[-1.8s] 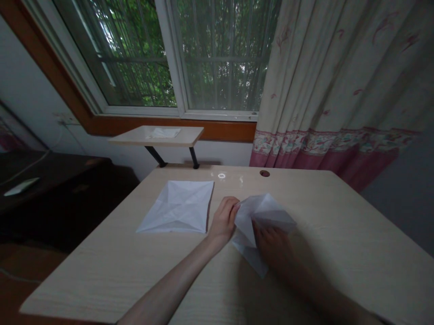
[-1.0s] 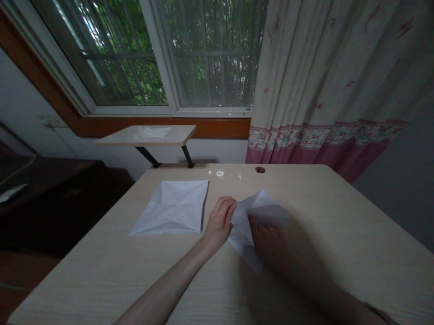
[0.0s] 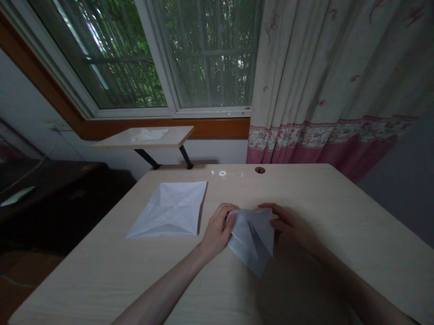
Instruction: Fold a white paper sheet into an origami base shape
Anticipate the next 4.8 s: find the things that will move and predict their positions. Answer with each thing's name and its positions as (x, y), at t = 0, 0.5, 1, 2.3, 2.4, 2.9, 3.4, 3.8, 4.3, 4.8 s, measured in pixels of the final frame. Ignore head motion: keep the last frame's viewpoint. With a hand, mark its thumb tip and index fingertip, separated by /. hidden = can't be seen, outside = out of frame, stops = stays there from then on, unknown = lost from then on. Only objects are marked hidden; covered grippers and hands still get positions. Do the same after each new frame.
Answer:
white paper sheet: (253, 236) (254, 243) (251, 229) (254, 225) (254, 226) (278, 207) (265, 215) (260, 228) (249, 228) (249, 228)
left hand: (234, 214)/(239, 214) (243, 225)/(247, 228) (240, 223)/(242, 219) (237, 216)/(236, 223) (238, 215)/(239, 221) (252, 244)/(241, 199) (237, 216)/(235, 201) (238, 211)/(238, 208) (233, 212)/(235, 210) (233, 210)/(235, 211)
right hand: (268, 219)/(259, 209) (261, 222)/(256, 220) (274, 233)/(262, 225) (283, 213)/(277, 208) (285, 210)/(281, 207) (293, 196)/(289, 195) (277, 192)/(276, 193) (279, 197)/(278, 193) (260, 232)/(251, 232) (260, 234)/(248, 229)

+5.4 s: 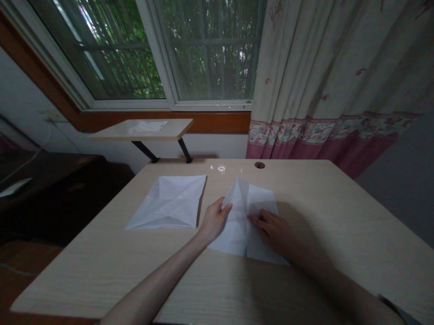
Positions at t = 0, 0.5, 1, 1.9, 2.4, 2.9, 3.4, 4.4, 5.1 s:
white paper sheet: (248, 221) (247, 221) (248, 215) (253, 214) (255, 224) (252, 255) (252, 214) (242, 200) (252, 218)
left hand: (232, 204)/(234, 204) (233, 204)/(234, 205) (229, 200)/(231, 200) (224, 201)/(228, 199) (229, 196)/(232, 201) (248, 229)/(244, 233) (238, 205)/(234, 209) (230, 200)/(221, 193) (240, 209)/(233, 206)
right hand: (262, 225)/(248, 220) (260, 226)/(248, 221) (276, 197)/(275, 201) (280, 200)/(276, 200) (276, 203)/(276, 195) (270, 213)/(266, 201) (285, 200)/(257, 217) (263, 217)/(259, 214) (265, 213)/(273, 222)

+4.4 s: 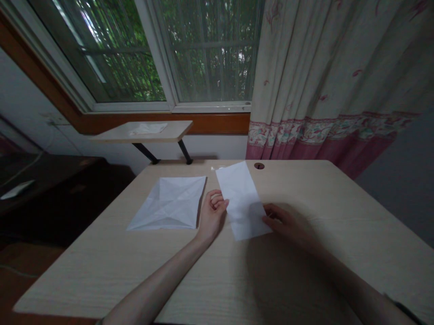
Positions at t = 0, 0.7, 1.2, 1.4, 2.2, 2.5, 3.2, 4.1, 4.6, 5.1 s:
white paper sheet: (242, 200) (252, 218) (258, 226) (258, 226) (255, 218) (253, 216) (258, 219) (260, 221) (258, 219) (255, 215)
left hand: (230, 201)/(221, 193) (240, 209)/(232, 206) (243, 214)/(237, 211) (243, 214)/(236, 212) (241, 210)/(236, 205) (240, 210)/(236, 205) (243, 212)/(240, 205) (247, 219)/(245, 206) (245, 216)/(243, 209) (239, 210)/(237, 205)
right hand: (262, 217)/(258, 215) (264, 213)/(272, 222) (267, 214)/(259, 219) (264, 216)/(256, 219) (270, 210)/(273, 208) (273, 205)/(265, 209) (267, 211)/(267, 216) (269, 208)/(267, 212) (275, 207)/(262, 208) (272, 214)/(266, 211)

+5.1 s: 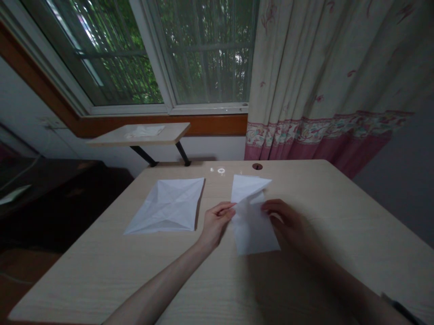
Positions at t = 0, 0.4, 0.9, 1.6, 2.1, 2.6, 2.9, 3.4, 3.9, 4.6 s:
white paper sheet: (253, 216) (253, 211) (253, 206) (253, 220) (253, 236) (251, 238) (249, 226) stops
left hand: (237, 211)/(235, 206) (235, 208)/(233, 204) (243, 214)/(240, 210) (241, 213)/(239, 215) (245, 219)/(237, 219) (247, 222)/(240, 205) (239, 218)/(239, 205) (235, 219)/(243, 211) (233, 217)/(241, 209) (234, 214)/(241, 209)
right hand: (270, 215)/(264, 212) (265, 217)/(263, 216) (269, 210)/(270, 216) (277, 201)/(267, 192) (266, 216)/(260, 200) (257, 222)/(253, 219) (259, 216)/(256, 215) (259, 223)/(246, 214) (256, 224)/(242, 212) (254, 239)/(246, 215)

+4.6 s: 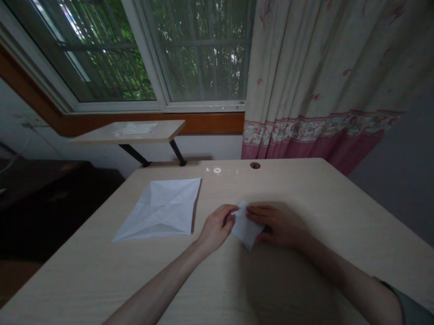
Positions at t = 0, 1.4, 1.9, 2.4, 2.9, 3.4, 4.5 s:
white paper sheet: (247, 226) (250, 226) (250, 225) (250, 225) (251, 223) (250, 223) (248, 216)
left hand: (233, 216)/(240, 210) (249, 239)/(247, 222) (250, 239)/(248, 218) (250, 239)/(244, 214) (252, 240)/(245, 212) (251, 239)/(244, 208) (247, 230)/(249, 214)
right hand: (254, 241)/(245, 215) (260, 212)/(258, 198) (262, 215)/(256, 213) (259, 212)/(257, 211) (262, 206)/(261, 205) (260, 209)/(261, 208) (263, 210)/(259, 207)

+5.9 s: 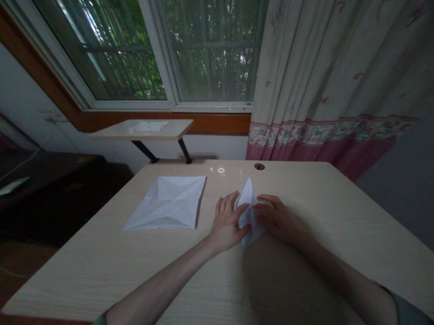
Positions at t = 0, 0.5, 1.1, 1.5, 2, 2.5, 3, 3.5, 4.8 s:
white paper sheet: (248, 215) (248, 215) (247, 213) (247, 216) (248, 221) (248, 225) (249, 229) stops
left hand: (246, 227)/(249, 206) (245, 217)/(242, 196) (232, 200)/(235, 204) (233, 201)/(236, 203) (241, 212)/(237, 203) (237, 210)/(243, 207) (232, 209)/(238, 205) (235, 212)/(239, 207) (245, 231)/(245, 217)
right hand: (261, 214)/(255, 209) (259, 215)/(254, 210) (261, 213)/(255, 202) (262, 213)/(255, 203) (262, 216)/(253, 208) (261, 213)/(258, 199) (264, 218)/(254, 215) (260, 225)/(248, 223) (258, 212)/(259, 216)

